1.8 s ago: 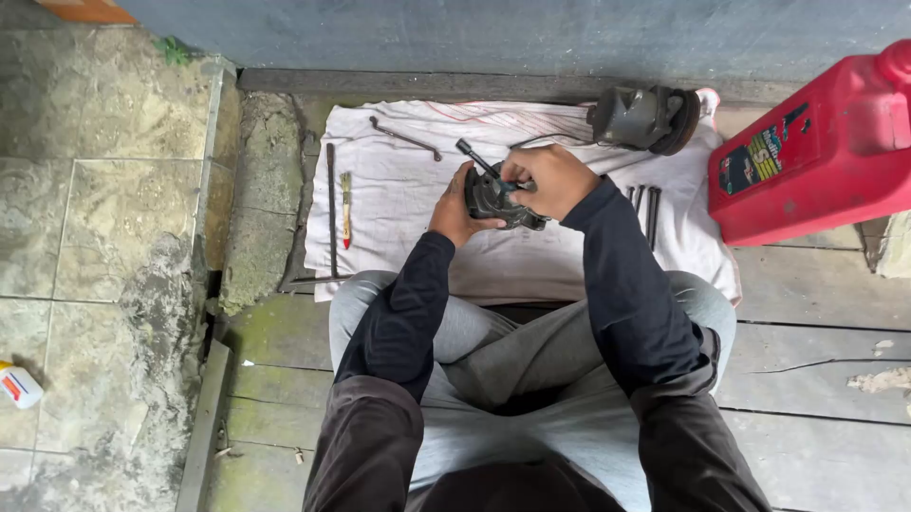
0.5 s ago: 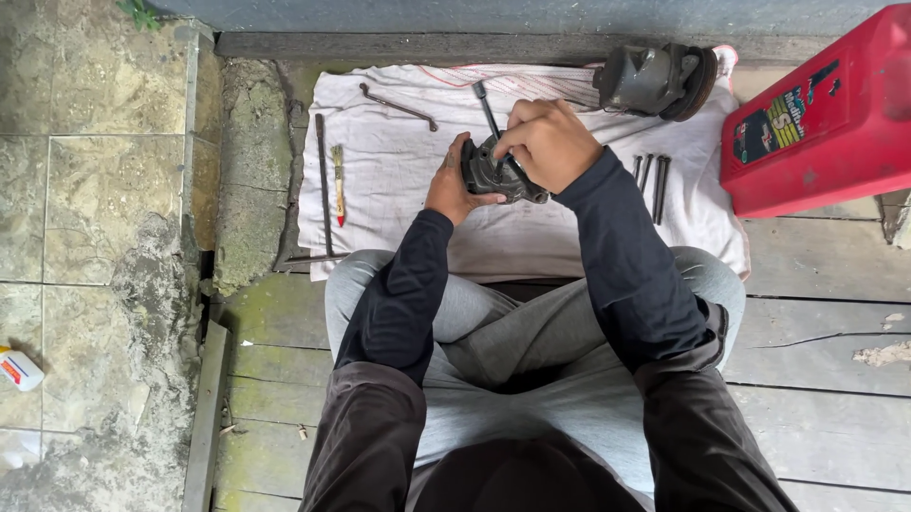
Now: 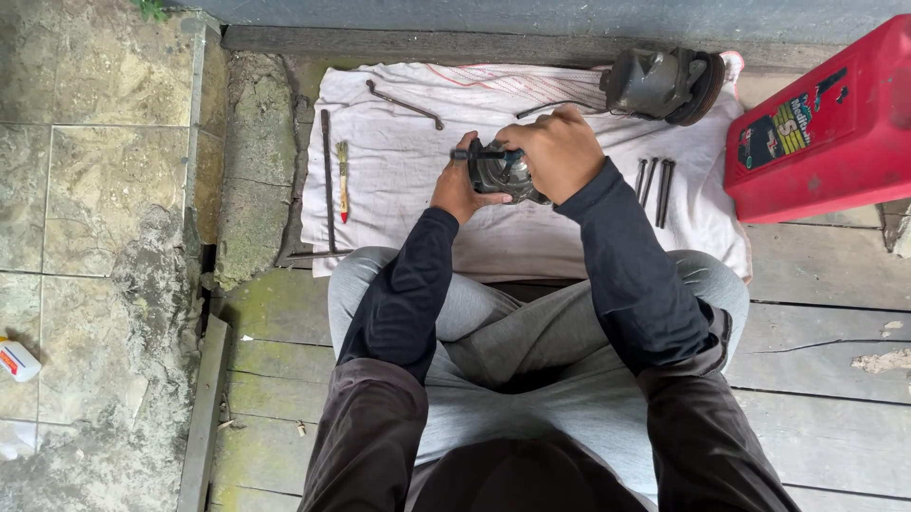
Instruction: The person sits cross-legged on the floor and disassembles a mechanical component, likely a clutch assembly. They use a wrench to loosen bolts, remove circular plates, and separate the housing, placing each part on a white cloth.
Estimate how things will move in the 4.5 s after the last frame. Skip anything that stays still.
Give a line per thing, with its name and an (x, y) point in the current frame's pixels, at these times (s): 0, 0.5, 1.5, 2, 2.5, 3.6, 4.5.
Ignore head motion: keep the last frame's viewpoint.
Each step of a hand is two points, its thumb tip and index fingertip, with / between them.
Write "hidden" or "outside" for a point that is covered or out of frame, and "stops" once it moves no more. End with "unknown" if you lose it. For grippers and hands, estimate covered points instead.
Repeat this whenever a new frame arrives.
Y-shaped socket wrench: (510, 154) (528, 133) (607, 91) (602, 146) (580, 156) (558, 162) (558, 162)
long steel bolt: hidden hidden hidden hidden hidden (443, 189) (409, 180)
grey metal compressor body: (503, 171) (508, 172) (522, 167) (522, 168) (527, 171) (519, 170) (529, 170)
right hand: (530, 157)/(512, 147) (520, 164)/(507, 153) (610, 100)/(610, 79) (601, 144)/(600, 141) (586, 147)/(582, 139) (519, 168)/(513, 162) (578, 121)/(573, 106)

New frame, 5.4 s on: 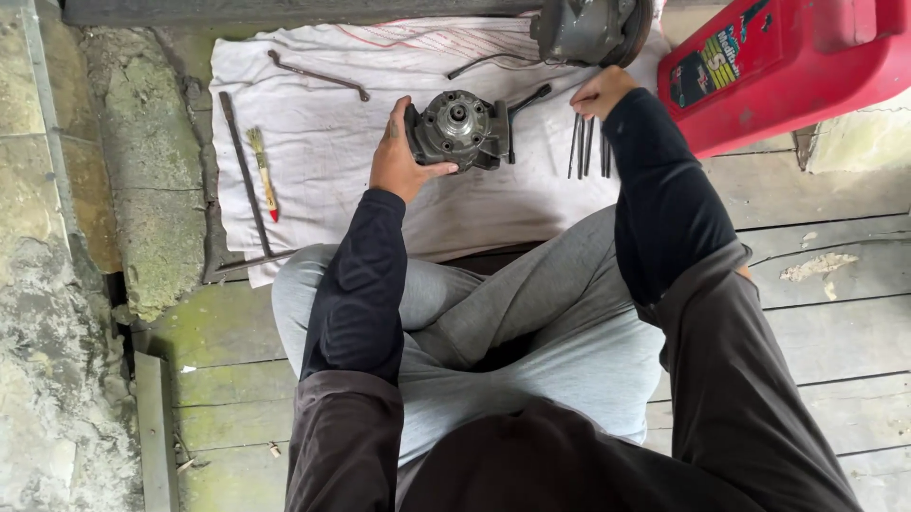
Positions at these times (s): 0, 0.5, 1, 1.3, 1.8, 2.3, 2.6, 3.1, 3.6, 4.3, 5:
long steel bolt: (574, 142) (574, 143) (555, 133) stops
grey metal compressor body: (458, 127) (458, 131) (457, 127) (448, 124) (443, 127) (442, 127) (442, 127) (447, 126) (407, 130) (421, 134) (416, 134)
metal end cover with mounting lugs: hidden hidden hidden hidden hidden hidden (407, 139) (407, 137) (358, 131) (374, 137) (368, 135)
left hand: (453, 172)/(405, 98) (453, 174)/(405, 101) (450, 173)/(403, 98) (439, 175)/(399, 95) (432, 175)/(391, 97) (435, 177)/(384, 98) (439, 177)/(377, 103) (438, 177)/(406, 124) (380, 173)/(343, 101) (376, 166)/(373, 93) (389, 156)/(359, 112)
right hand: (580, 110)/(573, 104) (573, 112)/(572, 105) (532, 91)/(532, 77) (475, 160)/(461, 84) (454, 161)/(443, 73) (457, 159)/(442, 75) (454, 161)/(441, 71) (457, 161)/(443, 74) (427, 163)/(416, 88) (445, 165)/(440, 103) (435, 175)/(433, 105)

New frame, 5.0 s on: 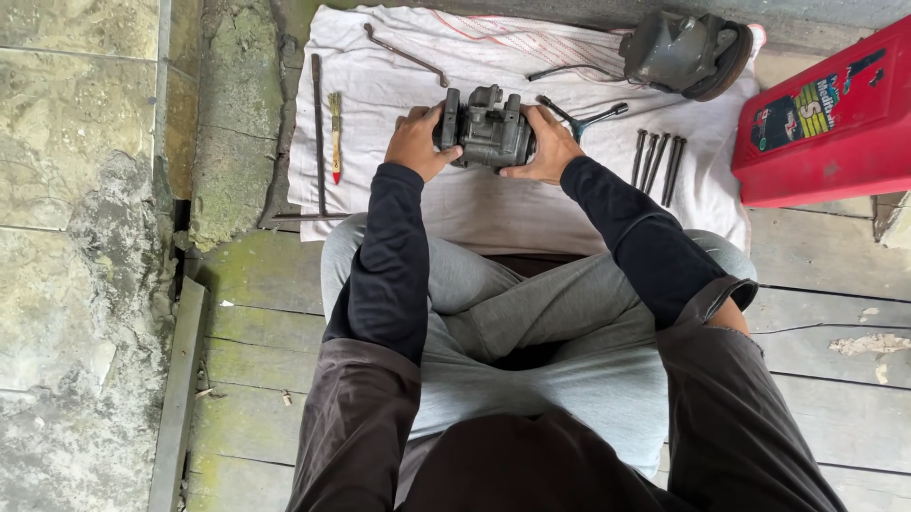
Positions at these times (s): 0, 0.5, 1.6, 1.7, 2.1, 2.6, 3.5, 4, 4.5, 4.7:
grey metal compressor body: (492, 134) (495, 134) (498, 133) (497, 133) (505, 131) (503, 130) (515, 127) (521, 121) (504, 134) (502, 140)
metal end cover with mounting lugs: (447, 125) (451, 127) (454, 125) (454, 126) (464, 123) (458, 123) (470, 131) (474, 129) (456, 133) (457, 138)
left hand: (462, 149)/(444, 102) (464, 144)/(450, 98) (456, 152)/(455, 98) (457, 153)/(457, 100) (463, 154)/(466, 96) (462, 161)/(459, 99) (489, 167)/(472, 135) (483, 162)/(474, 118) (471, 150)/(446, 104) (471, 151)/(443, 112)
right hand: (502, 176)/(516, 109) (501, 175)/(515, 110) (507, 178)/(525, 99) (507, 177)/(510, 107) (509, 176)/(518, 108) (513, 173)/(530, 96) (517, 153)/(541, 90) (524, 142)/(552, 88) (527, 136)/(538, 117) (525, 142)/(526, 134)

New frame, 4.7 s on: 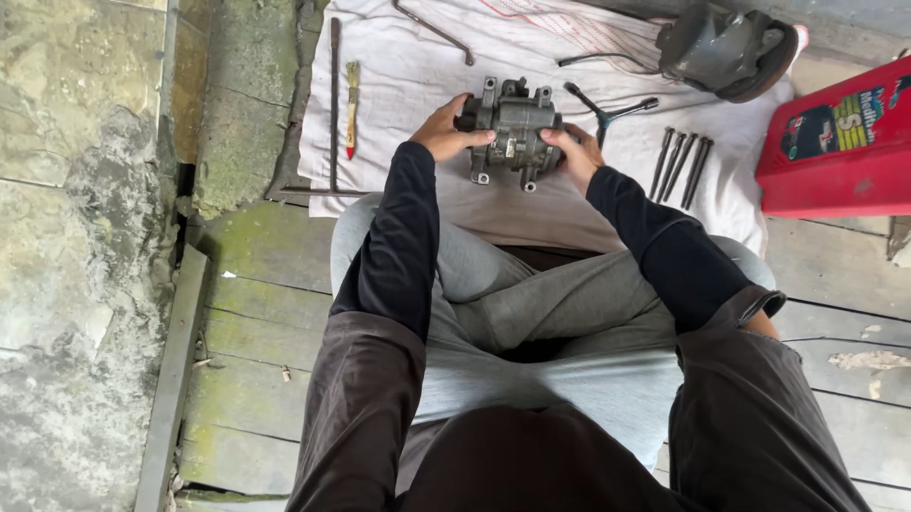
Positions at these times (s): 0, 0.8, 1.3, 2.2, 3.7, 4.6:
metal end cover with mounting lugs: (478, 125) (475, 132) (471, 133) (430, 107) (411, 90) (408, 90)
left hand: (493, 140)/(465, 97) (490, 136)/(462, 105) (482, 138)/(458, 113) (421, 85)/(426, 91) (382, 86)/(386, 76) (479, 166)/(476, 115)
right hand: (549, 135)/(548, 126) (536, 140)/(551, 138) (533, 139)/(546, 138) (530, 143)/(545, 144) (541, 144)/(544, 149) (545, 139)/(555, 130)

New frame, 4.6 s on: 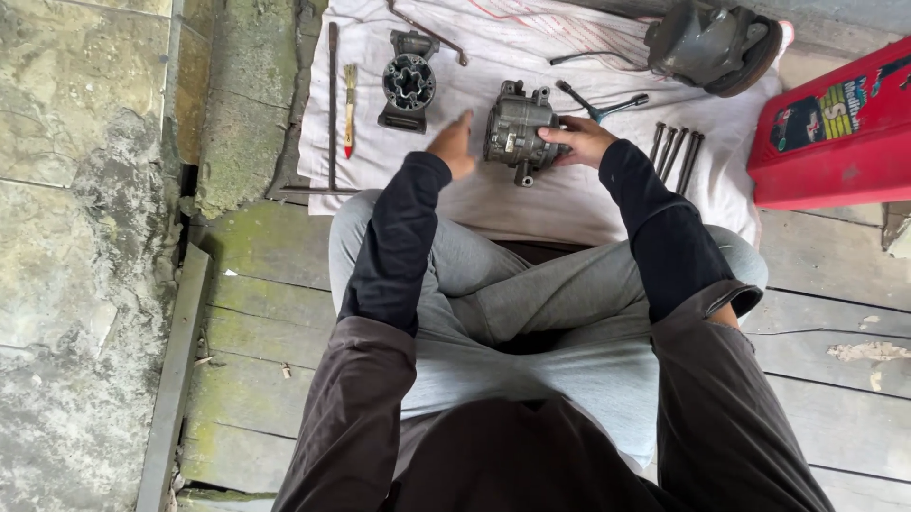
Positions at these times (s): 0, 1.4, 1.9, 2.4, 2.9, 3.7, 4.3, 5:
round perforated metal plate: (488, 131) (494, 124) (492, 125) (491, 129) (486, 131) (466, 91) (472, 89) (502, 103)
left hand: (473, 159)/(470, 109) (523, 166)/(490, 120) (513, 160)/(492, 115) (503, 163)/(488, 120) (498, 163)/(483, 123) (466, 88)/(474, 98) (437, 65)/(492, 93) (459, 82)/(501, 76)
right hand: (538, 130)/(549, 121) (551, 135)/(550, 125) (551, 133)/(552, 124) (547, 135)/(549, 127) (541, 136)/(548, 129) (532, 139)/(546, 125) (525, 134)/(560, 90) (489, 148)/(522, 64)

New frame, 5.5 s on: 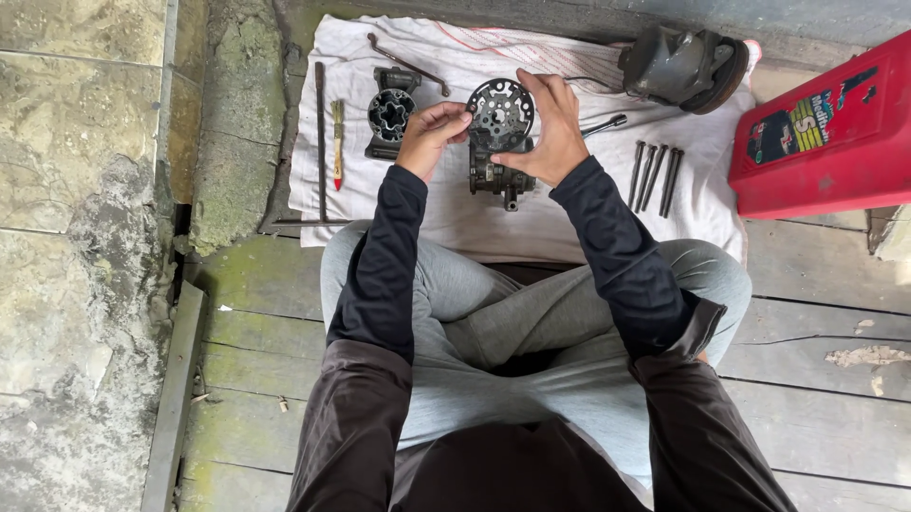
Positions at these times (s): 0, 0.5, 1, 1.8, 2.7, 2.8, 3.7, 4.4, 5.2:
round perforated metal plate: (500, 115) (496, 113) (502, 106) (481, 99) (495, 101) (489, 96) (493, 95) (498, 109) (494, 105)
left hand: (464, 119)/(470, 112) (459, 116)/(466, 109) (480, 122)/(482, 116) (457, 110)/(461, 106) (472, 117)/(472, 110) (466, 113)/(464, 107) (466, 112)/(463, 104) (468, 116)/(458, 93) (471, 118)/(456, 87)
right hand: (490, 162)/(518, 73) (522, 138)/(512, 119) (523, 110)/(524, 105) (525, 117)/(542, 84) (521, 115)/(524, 102) (520, 121)/(525, 97) (518, 121)/(523, 99) (528, 114)/(528, 93) (545, 117)/(521, 99)

